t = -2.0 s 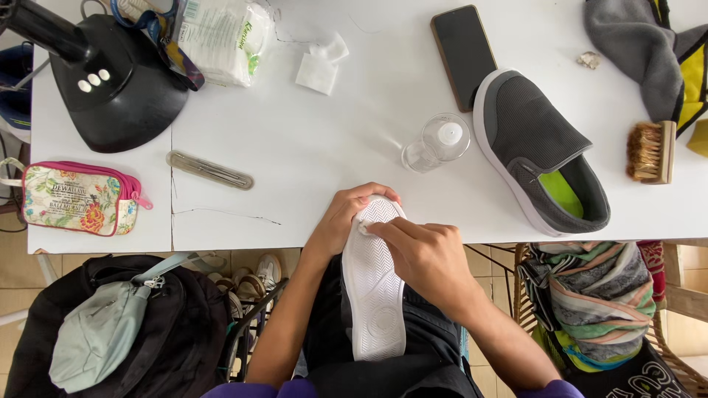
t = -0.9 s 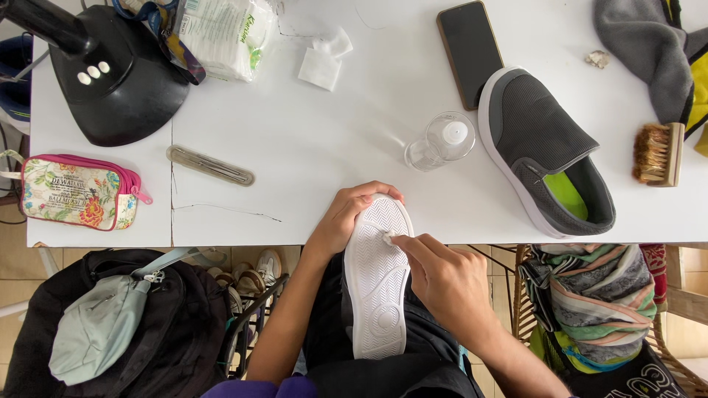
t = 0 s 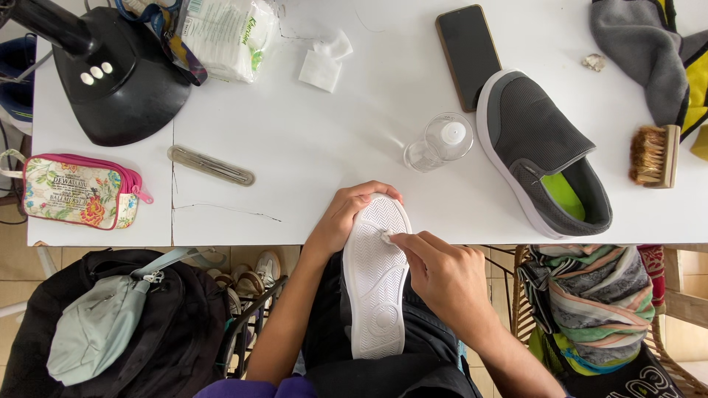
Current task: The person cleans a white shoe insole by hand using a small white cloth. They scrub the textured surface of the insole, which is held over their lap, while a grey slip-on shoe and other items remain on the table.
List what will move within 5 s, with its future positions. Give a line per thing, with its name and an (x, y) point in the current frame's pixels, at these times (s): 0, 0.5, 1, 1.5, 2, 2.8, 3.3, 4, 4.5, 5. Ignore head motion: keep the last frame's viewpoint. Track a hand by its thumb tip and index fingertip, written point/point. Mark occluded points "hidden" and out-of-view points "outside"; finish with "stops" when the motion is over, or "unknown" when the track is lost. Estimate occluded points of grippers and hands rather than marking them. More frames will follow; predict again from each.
small white cloth wad: (386, 237) (386, 237) (390, 239) (411, 245) (411, 262) (409, 263) (397, 272) (408, 266) (383, 292) (370, 301)
right hand: (408, 242)/(395, 239) (407, 242)/(395, 238) (413, 249)/(397, 242) (432, 253)/(419, 249) (431, 275)/(417, 270) (428, 277)/(416, 270) (413, 280)/(401, 276) (422, 277)/(414, 272) (405, 303)/(391, 296) (388, 305)/(377, 306)

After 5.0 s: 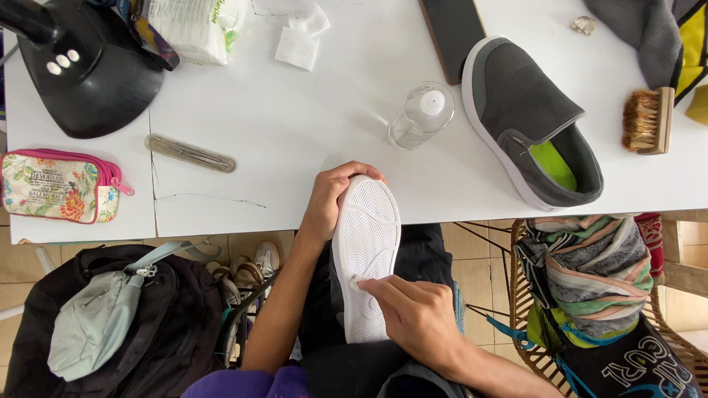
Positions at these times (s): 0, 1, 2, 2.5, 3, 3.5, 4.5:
small white cloth wad: (356, 282) (350, 206) (381, 212) (382, 210) (368, 209) (367, 216) (351, 211)
left hand: (348, 178)/(379, 182) (345, 177)/(378, 178) (381, 226)/(370, 208) (379, 216)/(366, 204) (368, 219)/(368, 206) (362, 222)/(365, 211) (357, 167)/(385, 184)
right hand: (375, 285)/(363, 287) (385, 216)/(359, 212) (394, 211)/(388, 211) (386, 213)/(387, 208) (389, 217)/(381, 213) (382, 219)/(378, 220) (377, 210)/(361, 213)

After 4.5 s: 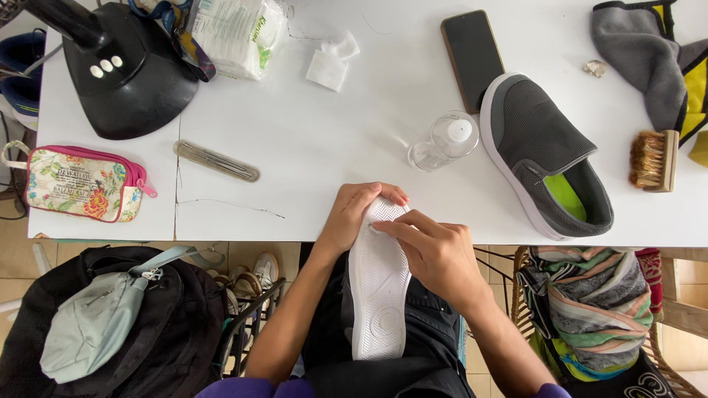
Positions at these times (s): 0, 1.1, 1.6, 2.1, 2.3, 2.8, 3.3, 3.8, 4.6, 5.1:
small white cloth wad: (373, 227) (371, 217) (389, 229) (367, 219) (369, 220) (392, 232) (387, 228) (370, 219) (409, 241) (416, 244)
right hand: (398, 227)/(383, 229) (402, 229)/(381, 224) (408, 233)/(393, 228) (396, 218)/(381, 223) (395, 222)/(377, 224) (421, 245)/(397, 234) (405, 232)/(392, 227) (395, 221)/(380, 225) (429, 254)/(415, 243) (428, 254)/(424, 246)

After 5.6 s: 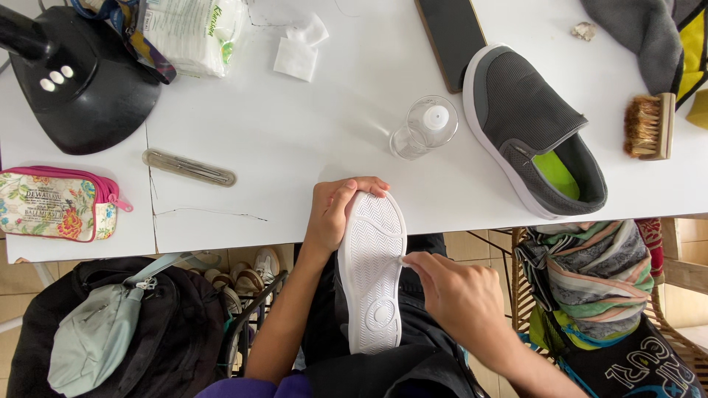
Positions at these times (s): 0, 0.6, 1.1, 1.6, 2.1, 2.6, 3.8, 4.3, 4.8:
small white cloth wad: (403, 261) (395, 241) (410, 250) (410, 236) (402, 237) (401, 262) (393, 267) (362, 301) (355, 282)
right hand: (416, 266)/(410, 262) (416, 242)/(401, 241) (442, 259)/(410, 251) (424, 240)/(415, 234) (416, 247)/(410, 241) (414, 269)/(407, 264) (407, 273)/(395, 268) (385, 303)/(366, 302) (385, 285)/(360, 283)

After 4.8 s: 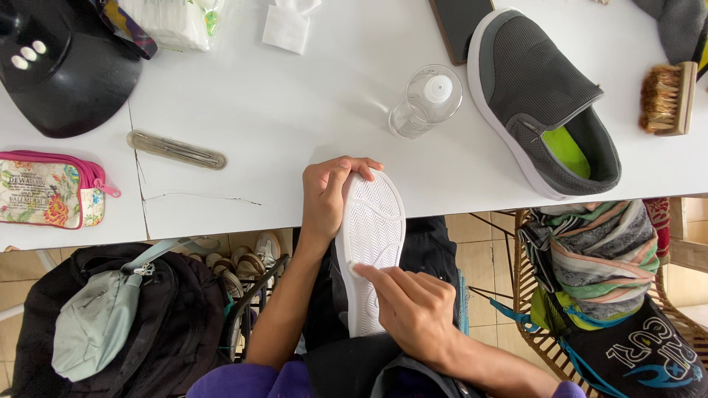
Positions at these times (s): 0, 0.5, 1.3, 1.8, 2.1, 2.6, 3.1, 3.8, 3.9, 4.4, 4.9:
small white cloth wad: (353, 268) (353, 255) (348, 217) (356, 286) (359, 291) (388, 226) (392, 224) (394, 226) (388, 219) (380, 218) (381, 221)
left hand: (348, 162)/(371, 182) (345, 162)/(370, 183) (342, 161)/(369, 185) (345, 164)/(369, 186) (347, 167)/(368, 185) (388, 243)/(380, 225) (388, 227)/(382, 217) (396, 244)/(382, 226) (399, 248)/(391, 221) (382, 231)/(381, 219) (382, 233)/(380, 225)
right hand: (384, 270)/(358, 269) (380, 254)/(357, 255) (371, 222)/(360, 223) (404, 292)/(362, 283) (369, 289)/(361, 295) (397, 227)/(396, 223) (395, 233)/(399, 213) (397, 225)/(400, 220) (387, 231)/(390, 226) (398, 222)/(392, 221) (390, 237)/(389, 226)

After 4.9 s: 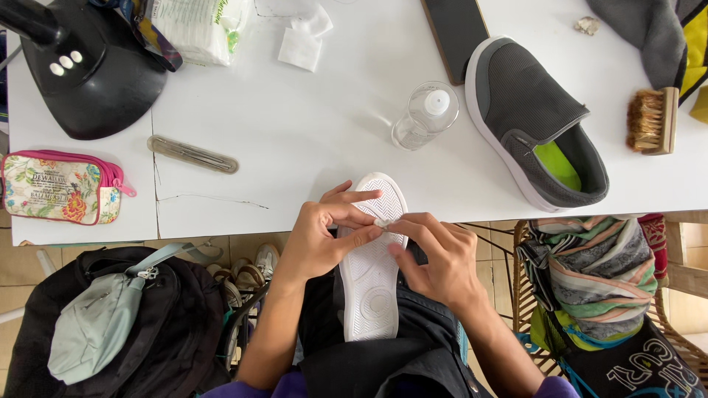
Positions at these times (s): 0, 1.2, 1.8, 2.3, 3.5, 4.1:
grey shoe with white textured sole: (372, 260) (366, 258) (349, 247) (354, 260) (357, 256) (357, 255)
small white cloth wad: (382, 223) (408, 244) (379, 209) (385, 227) stops
left hand: (382, 234)/(380, 227) (358, 218)/(373, 186) (335, 201)/(342, 172) (330, 210)/(338, 192) (334, 206)/(347, 187) (334, 204)/(346, 187)
right hand: (390, 238)/(388, 227) (409, 247)/(404, 243) (380, 211)/(377, 199) (385, 229)/(382, 217) stops

